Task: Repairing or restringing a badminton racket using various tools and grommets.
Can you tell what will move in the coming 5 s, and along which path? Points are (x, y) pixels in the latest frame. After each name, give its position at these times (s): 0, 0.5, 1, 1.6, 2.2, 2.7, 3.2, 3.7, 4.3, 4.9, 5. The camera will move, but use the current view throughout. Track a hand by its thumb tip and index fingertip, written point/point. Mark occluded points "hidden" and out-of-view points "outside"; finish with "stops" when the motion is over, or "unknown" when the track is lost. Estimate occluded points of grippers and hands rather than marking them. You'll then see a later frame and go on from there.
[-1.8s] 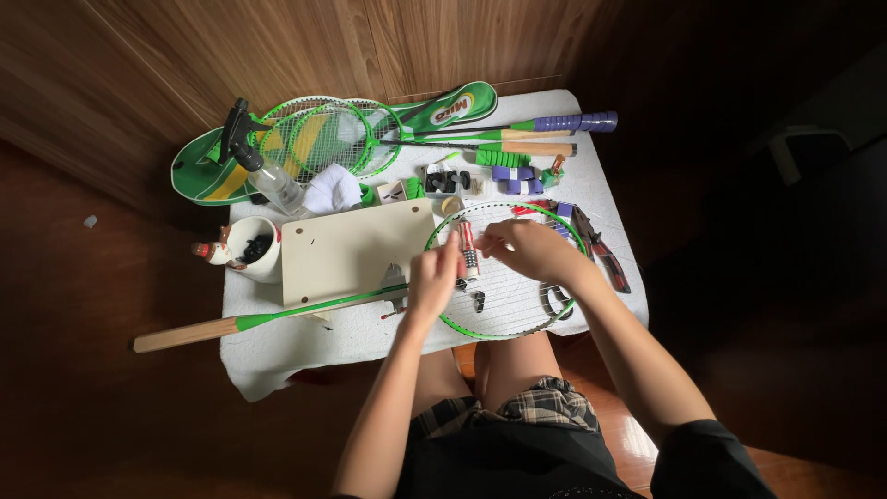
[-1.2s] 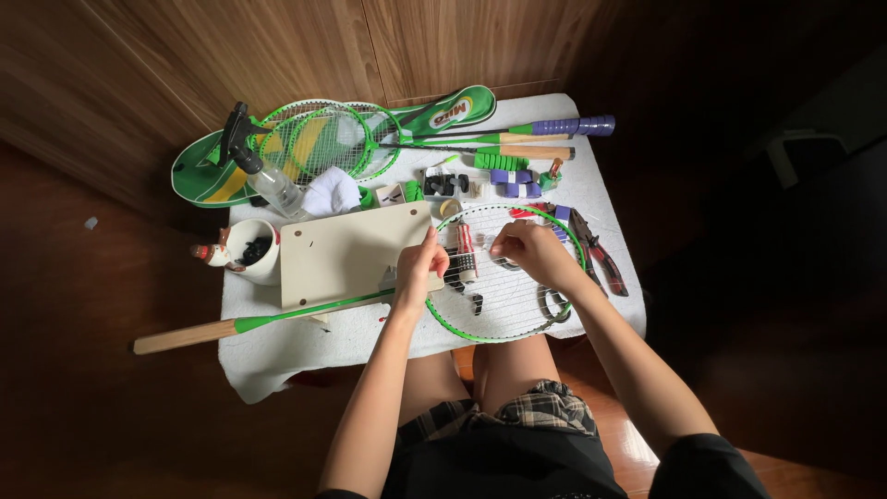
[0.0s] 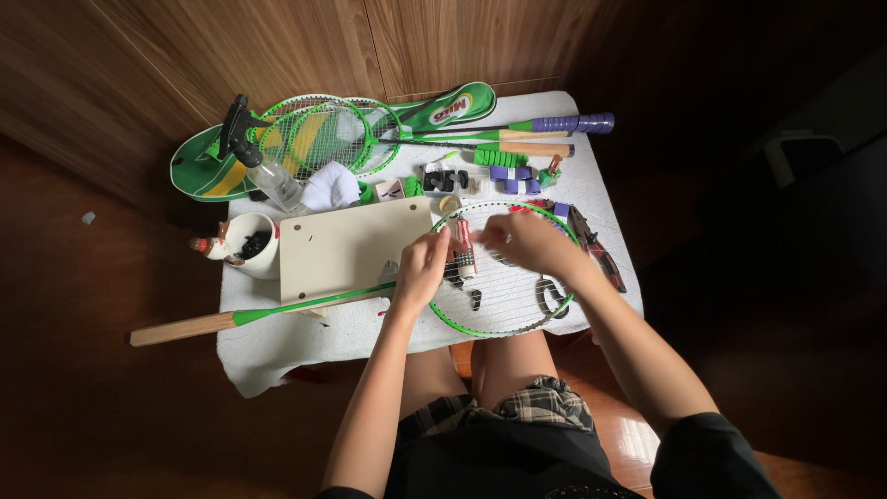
thin white racket string: (473, 237) (464, 232) (505, 227) (506, 234) (496, 233) (474, 238) (469, 233) (449, 226) (467, 217) (506, 221) (505, 227)
left hand: (445, 231)/(458, 245) (445, 230)/(453, 260) (433, 227)/(435, 267) (440, 230)/(439, 272) (446, 229)/(456, 244) (444, 233)/(447, 254) (438, 231)/(448, 256) (435, 227)/(448, 218) (442, 229)/(448, 238) (429, 226)/(438, 254) (431, 226)/(440, 255)
right hand: (478, 244)/(493, 244) (466, 233)/(473, 247) (520, 226)/(517, 224) (523, 238)/(522, 225) (513, 231)/(511, 229) (488, 240)/(479, 234) (482, 230)/(478, 229) (455, 240)/(456, 234) (471, 211)/(477, 232) (523, 223)/(521, 218) (522, 226)/(520, 221)

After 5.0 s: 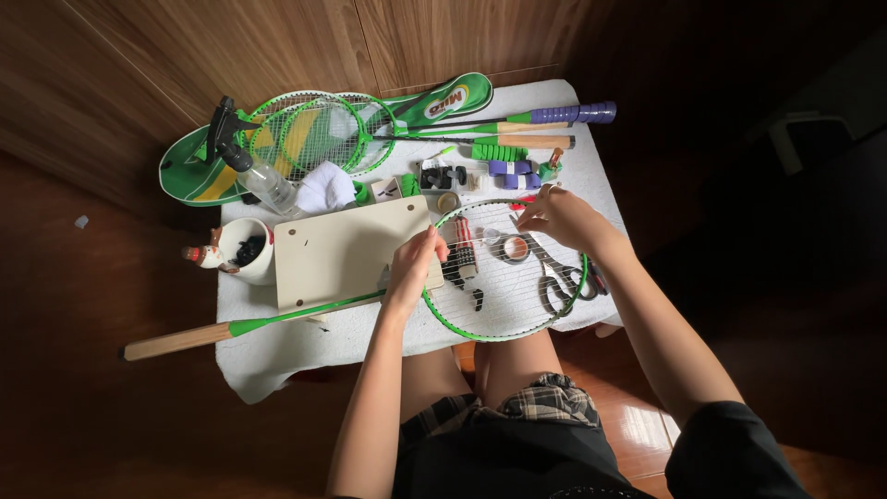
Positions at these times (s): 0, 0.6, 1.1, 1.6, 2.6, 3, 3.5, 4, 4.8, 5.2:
thin white racket string: (507, 227) (479, 221) (478, 229) (459, 225) (473, 219) (518, 210) (513, 207) (496, 216) (468, 206) (470, 205)
left hand: (431, 229)/(441, 258) (443, 232)/(455, 222) (437, 234)/(446, 247) (438, 232)/(454, 233) (459, 231)/(456, 223) (448, 207)/(444, 238) (435, 205)/(437, 243) (432, 203)/(443, 243) (450, 207)/(457, 220) (443, 202)/(447, 227)
right hand: (524, 225)/(522, 220) (490, 224)/(485, 227) (489, 233)/(483, 222) (469, 236)/(466, 229) (483, 211)/(480, 217) (552, 213)/(554, 204) (539, 206)/(540, 194) (507, 219)/(512, 202) (479, 207)/(478, 198) (484, 208)/(481, 204)

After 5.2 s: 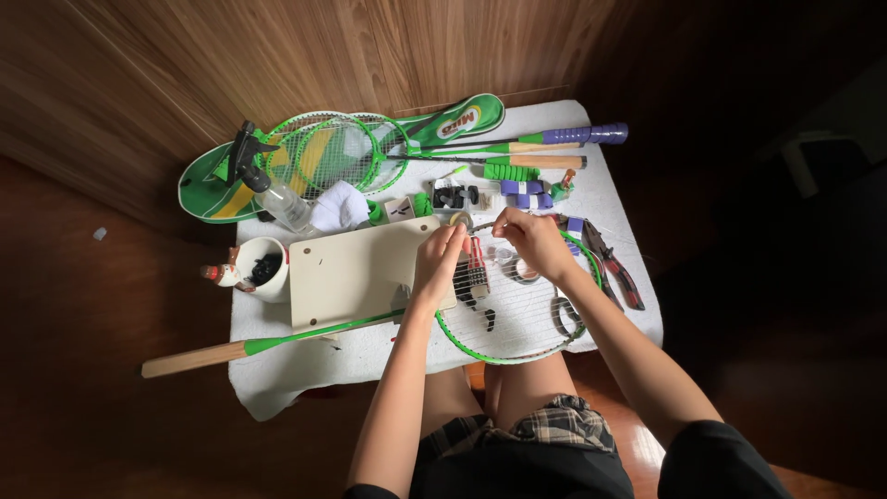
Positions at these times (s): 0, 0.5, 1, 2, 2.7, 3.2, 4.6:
green badminton racket with bare wooden handle: (427, 309) (429, 310) (432, 311) (431, 310) (430, 310) (428, 310) (442, 330)
thin white racket string: (486, 229) (524, 219) (534, 214) (527, 212) (523, 209) (536, 209) (528, 311)
left hand: (460, 227)/(463, 251) (460, 228)/(465, 253) (462, 234)/(462, 222) (457, 239)/(457, 232) (455, 237)/(458, 235) (453, 237)/(456, 234) (434, 359)/(422, 323)
right hand: (501, 232)/(497, 227) (536, 212)/(537, 213) (550, 215)/(553, 209) (528, 199)/(530, 216) (544, 200)/(529, 208) (549, 192)/(546, 202) (610, 324)/(608, 300)

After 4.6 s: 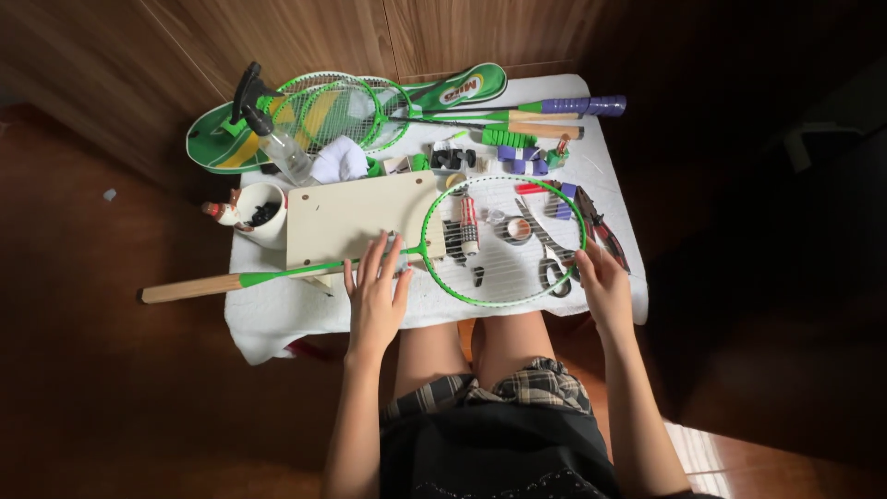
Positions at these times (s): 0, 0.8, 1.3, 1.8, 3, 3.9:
thin white racket string: (503, 243) (502, 260) (504, 265) (502, 268) (500, 271) (499, 255)
left hand: (411, 273)/(401, 238) (489, 286)/(480, 282) (483, 263)/(482, 287) (481, 262)/(480, 289) (480, 258)/(487, 286) (482, 255)/(482, 266)
right hand: (578, 253)/(579, 234) (565, 268)/(575, 247) (522, 307)/(525, 266) (524, 308)/(522, 271) (516, 306)/(515, 276) (504, 249)/(508, 259)

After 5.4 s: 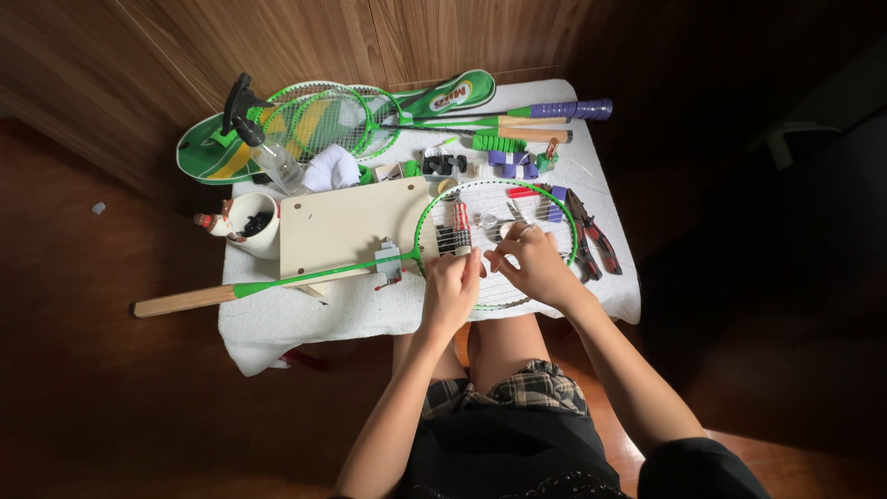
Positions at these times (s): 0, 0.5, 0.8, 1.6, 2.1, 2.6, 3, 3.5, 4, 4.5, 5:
thin white racket string: (486, 255) (503, 246) (492, 253) (496, 249) (500, 246) (484, 247) (496, 242) (505, 241) (481, 244) (506, 238) (499, 237)
left hand: (480, 254)/(477, 273) (464, 247)/(475, 278) (467, 247)/(478, 279) (477, 251)/(478, 283) (464, 249)/(473, 282) (472, 248)/(481, 259) (483, 242)/(477, 268) (461, 232)/(469, 278) (473, 243)/(471, 264) (469, 236)/(470, 273) (460, 235)/(471, 273)
right hand: (493, 261)/(495, 258) (525, 236)/(522, 240) (502, 251)/(502, 255) (506, 246)/(511, 245) (523, 233)/(523, 238) (491, 246)/(496, 249) (508, 244)/(513, 250) (535, 226)/(535, 241) (485, 243)/(494, 250) (528, 227)/(530, 223) (519, 227)/(514, 227)

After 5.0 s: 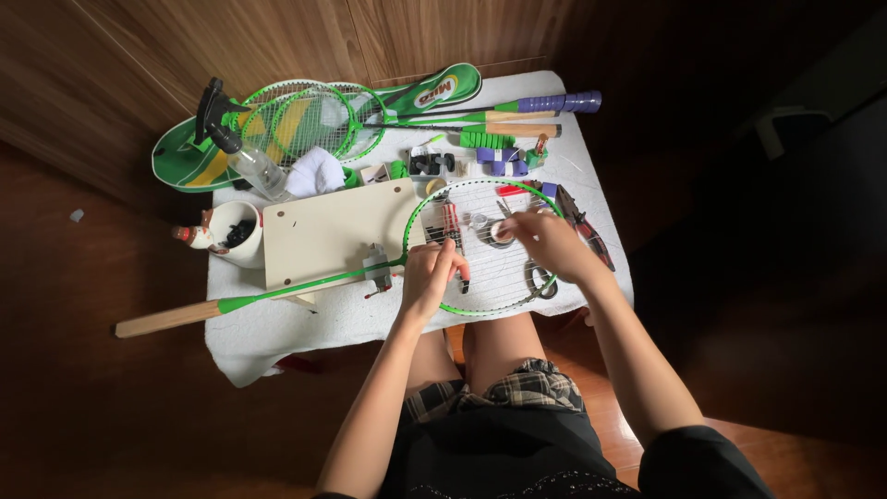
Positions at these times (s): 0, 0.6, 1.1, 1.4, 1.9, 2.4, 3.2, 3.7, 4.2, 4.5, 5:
thin white racket string: (488, 240) (471, 244) (496, 247) (494, 242) (475, 245) (473, 239) (489, 226) (470, 234) stops
left hand: (448, 240)/(460, 278) (460, 246)/(459, 261) (441, 243)/(456, 273) (437, 239)/(457, 272) (445, 243)/(465, 268) (449, 238)/(453, 244) (447, 231)/(451, 271) (449, 237)/(447, 229) (487, 388)/(460, 321) (494, 384)/(481, 339) (451, 250)/(449, 235)
right hand: (509, 228)/(504, 228) (475, 241)/(480, 242) (537, 217)/(535, 207) (523, 218)/(517, 217) (482, 239)/(483, 235) (486, 232)/(481, 234) (522, 213)/(515, 217) (482, 240)/(478, 241) (476, 237)/(476, 233) (474, 236)/(476, 236) (477, 241)/(477, 241)

